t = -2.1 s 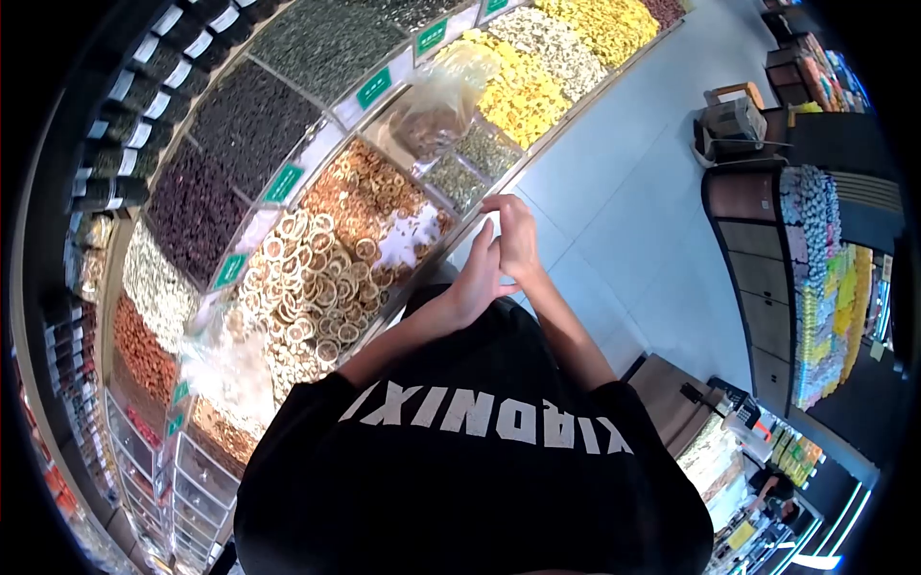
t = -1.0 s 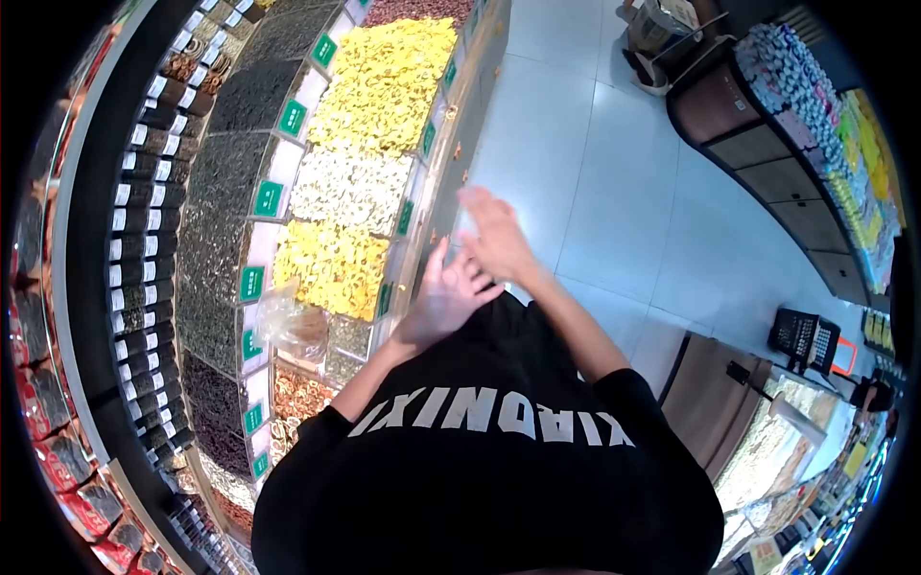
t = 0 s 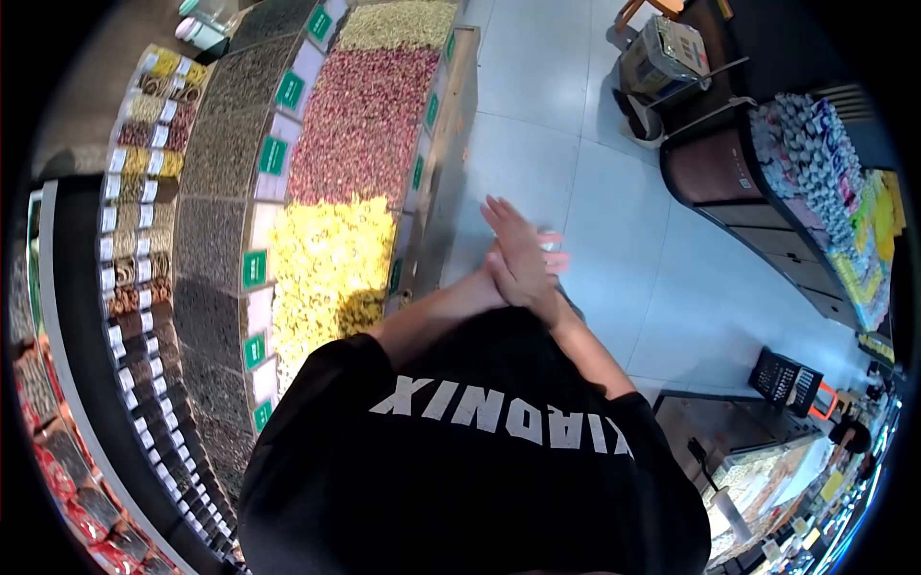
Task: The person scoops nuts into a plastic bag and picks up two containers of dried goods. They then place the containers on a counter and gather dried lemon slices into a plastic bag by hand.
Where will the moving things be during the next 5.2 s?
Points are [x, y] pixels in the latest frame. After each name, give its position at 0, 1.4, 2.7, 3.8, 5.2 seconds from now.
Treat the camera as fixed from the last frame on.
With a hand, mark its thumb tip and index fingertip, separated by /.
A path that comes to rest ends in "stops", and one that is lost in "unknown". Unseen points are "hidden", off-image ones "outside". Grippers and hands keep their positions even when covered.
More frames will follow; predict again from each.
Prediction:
clear jar of dried lemon slices: hidden hidden hidden [422, 132] outside
clear jar of dried jasmine flowers: hidden hidden hidden [426, 48] outside
left hand: [506, 218]/[542, 230] [269, 151]/[265, 159] unknown
right hand: [501, 250]/[495, 207] [322, 48]/[330, 78] unknown

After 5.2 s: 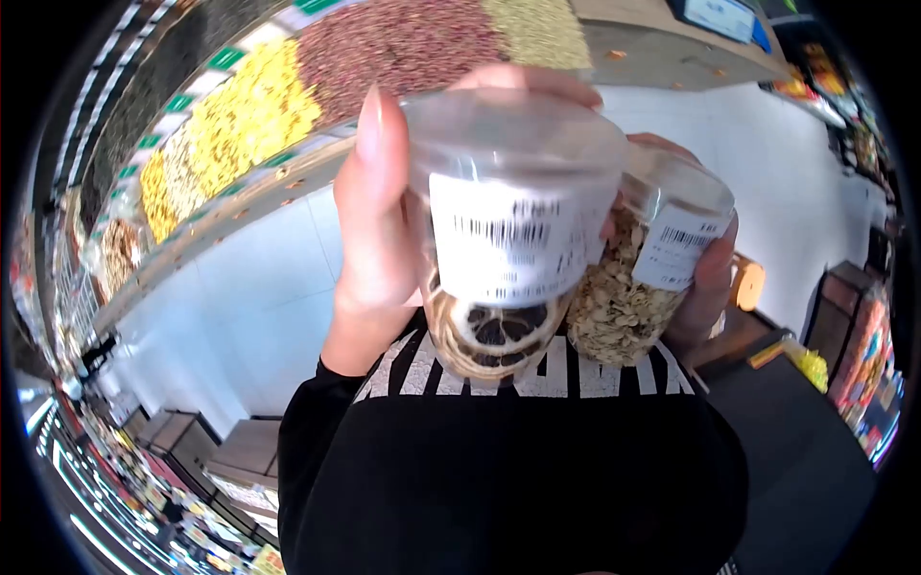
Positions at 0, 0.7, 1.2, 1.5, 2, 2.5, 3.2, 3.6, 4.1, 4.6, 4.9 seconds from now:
clear jar of dried lemon slices: [504, 230] [671, 40] outside outside outside outside outside outside hidden hidden hidden
clear jar of dried jasmine flowers: [645, 256] [757, 63] outside outside outside outside outside outside hidden hidden hidden
clear plastic bag for nuts: [121, 213] [121, 213] [121, 213] [121, 213] [121, 213] [121, 213] [121, 213] [121, 213] [121, 213] [124, 219] [105, 239]
left hand: [290, 105]/[573, 99] outside outside outside [601, 31]/[592, 31] [420, 250]/[430, 276] [276, 284]/[282, 291] [232, 352]/[248, 353] [192, 361]/[187, 356] [130, 246]/[118, 243] [119, 240]/[108, 236]
right hand: [749, 240]/[616, 139] [780, 33]/[733, 17] outside outside [638, 33]/[654, 20] [544, 151]/[551, 142] [378, 195]/[394, 192] [244, 247]/[254, 246] [194, 289]/[203, 279] [119, 215]/[116, 197] [90, 270]/[95, 267]

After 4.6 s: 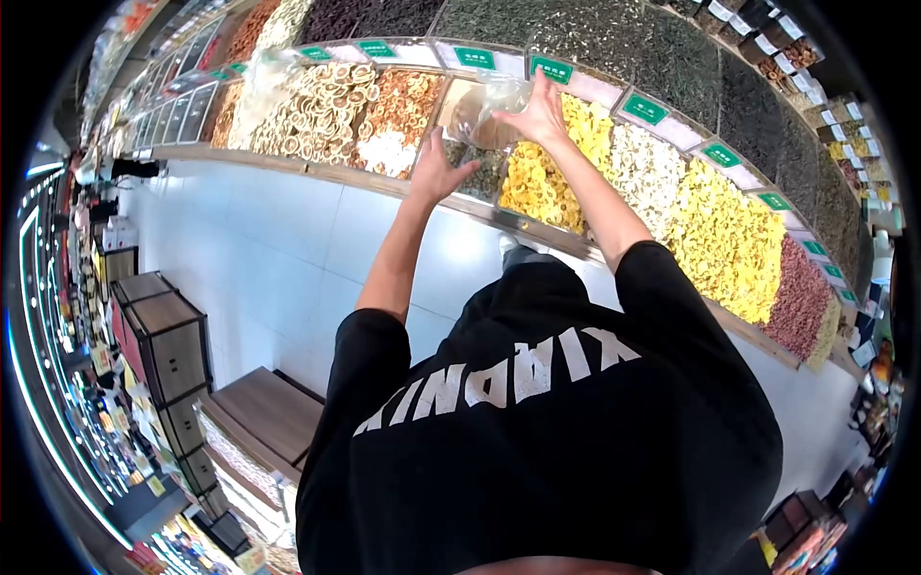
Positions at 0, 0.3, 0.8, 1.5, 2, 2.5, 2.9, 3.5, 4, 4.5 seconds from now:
clear plastic bag for nuts: [488, 115] [441, 101] [335, 190] [201, 241] [192, 208] [177, 186] [147, 195] [140, 175] [140, 134] [147, 113]
left hand: [477, 167]/[435, 128] [480, 142]/[440, 100] [360, 184]/[337, 163] [197, 238]/[194, 218] [199, 208]/[199, 197] [157, 181]/[161, 185] [132, 191]/[134, 190] [134, 163]/[135, 172] [131, 130]/[130, 138] [143, 107]/[141, 111]
right hand: [509, 107]/[531, 82] [412, 124]/[419, 131] [357, 175]/[345, 111] [183, 250]/[178, 234] [162, 208]/[166, 199] [173, 176]/[176, 173] [148, 195]/[150, 192] [151, 160]/[154, 160] [157, 124]/[161, 119] [155, 123]/[156, 121]

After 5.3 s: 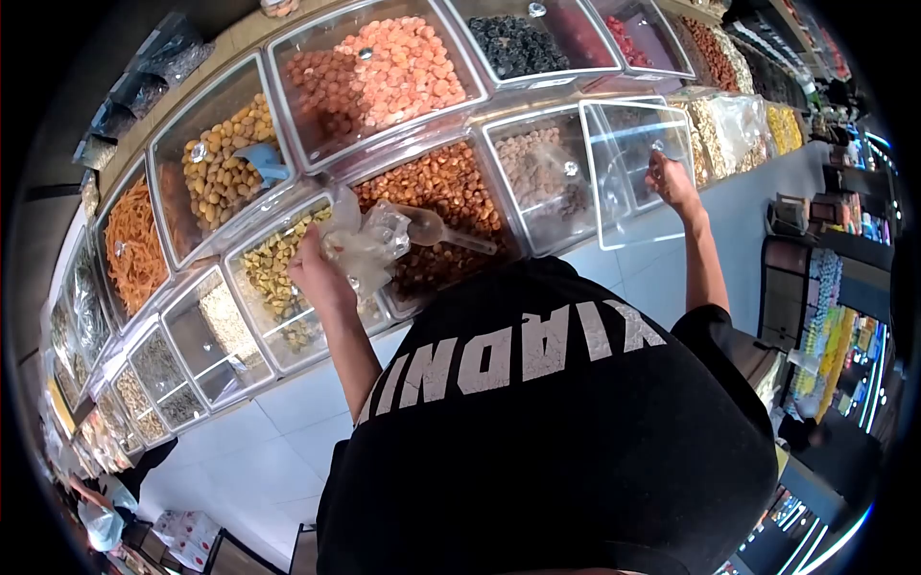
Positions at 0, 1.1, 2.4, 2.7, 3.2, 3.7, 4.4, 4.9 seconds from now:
clear plastic bag for nuts: [366, 241] [481, 173] [423, 212] [434, 213] [448, 212] [454, 212] [470, 186] [515, 176]
clear square bin lid with knob: [640, 170] [621, 160] stops
left hand: [310, 228]/[318, 233] [468, 199]/[469, 181] [394, 253]/[394, 250] [374, 259]/[373, 254] [342, 235]/[345, 228] [334, 236]/[339, 232] [292, 269]/[298, 271] [398, 341]/[359, 306]
right hand: [649, 176]/[652, 164] [461, 248]/[448, 216] [477, 220]/[475, 220] [503, 214]/[497, 213] [548, 162]/[540, 158] [521, 183]/[539, 175] [594, 166]/[617, 163] [628, 155]/[650, 169]

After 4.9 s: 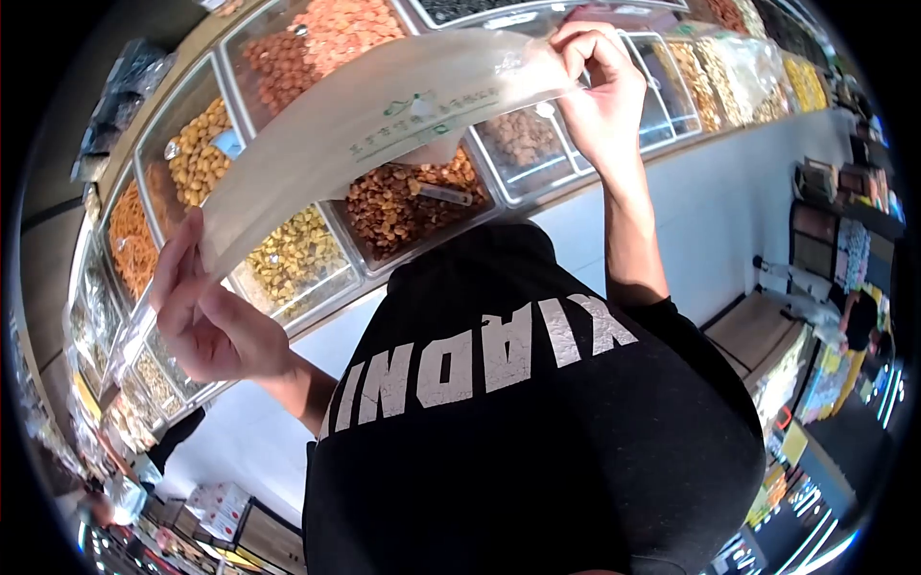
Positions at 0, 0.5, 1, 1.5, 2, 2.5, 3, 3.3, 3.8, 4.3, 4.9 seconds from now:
clear plastic bag for nuts: [381, 115] [494, 135] [505, 127] [498, 131] [528, 100] [534, 121] [534, 121] [534, 121] [534, 121] [561, 122] [571, 138]
clear square bin lid with knob: [622, 101] [622, 101] [622, 101] [613, 94] [641, 128] [445, 204] [385, 190] [385, 184] stops
left hand: [200, 297]/[203, 270] [439, 219]/[435, 214] [513, 173]/[492, 144] [546, 147]/[523, 126] [574, 115]/[568, 104] [361, 249]/[357, 223] [373, 257]/[338, 231] [367, 244]/[337, 216] [375, 237]/[346, 208] [551, 214]/[554, 186] [536, 184]/[513, 146]
right hand: [544, 66]/[576, 78] [599, 164]/[604, 165] [616, 130]/[628, 118] [609, 94]/[616, 87] [657, 121]/[667, 117] [437, 191]/[455, 173] [380, 186]/[394, 169] [377, 180]/[395, 170] [376, 179]/[395, 169] [561, 207]/[556, 214] [611, 179]/[593, 175]

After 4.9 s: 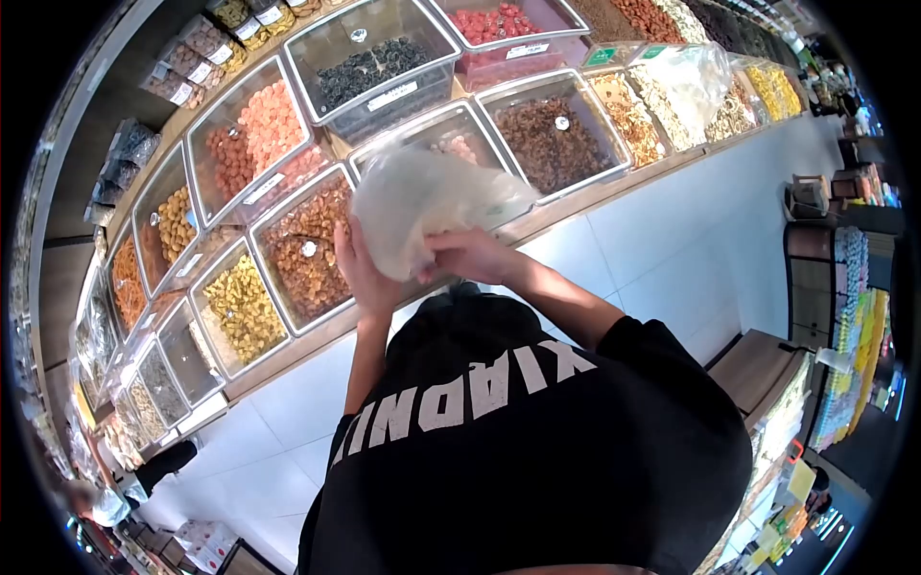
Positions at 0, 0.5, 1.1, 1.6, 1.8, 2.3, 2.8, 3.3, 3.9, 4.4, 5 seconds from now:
clear plastic bag for nuts: [429, 201] [373, 217] stops
empty clear plastic bag: [694, 83] [694, 83] [694, 83] [694, 83] [694, 83] [691, 78] [738, 78] [771, 153] [759, 141] [763, 158] [747, 136]
left hand: [396, 250]/[357, 220] [342, 275]/[315, 243] [660, 213]/[655, 210] [700, 203]/[695, 196] [705, 162]/[701, 155] [739, 75]/[727, 52] [776, 75]/[768, 62] [809, 145]/[806, 133] [792, 156]/[792, 143] [800, 161]/[799, 160] [787, 127]/[783, 125]
right hand: [429, 236]/[414, 236] [448, 243]/[459, 250] [649, 237]/[639, 244] [723, 221]/[712, 228] [735, 188]/[727, 195] [748, 160]/[743, 166] [768, 125]/[761, 120] [801, 137]/[794, 123] [797, 134]/[794, 131] [792, 135]/[787, 133] [751, 108]/[747, 80]

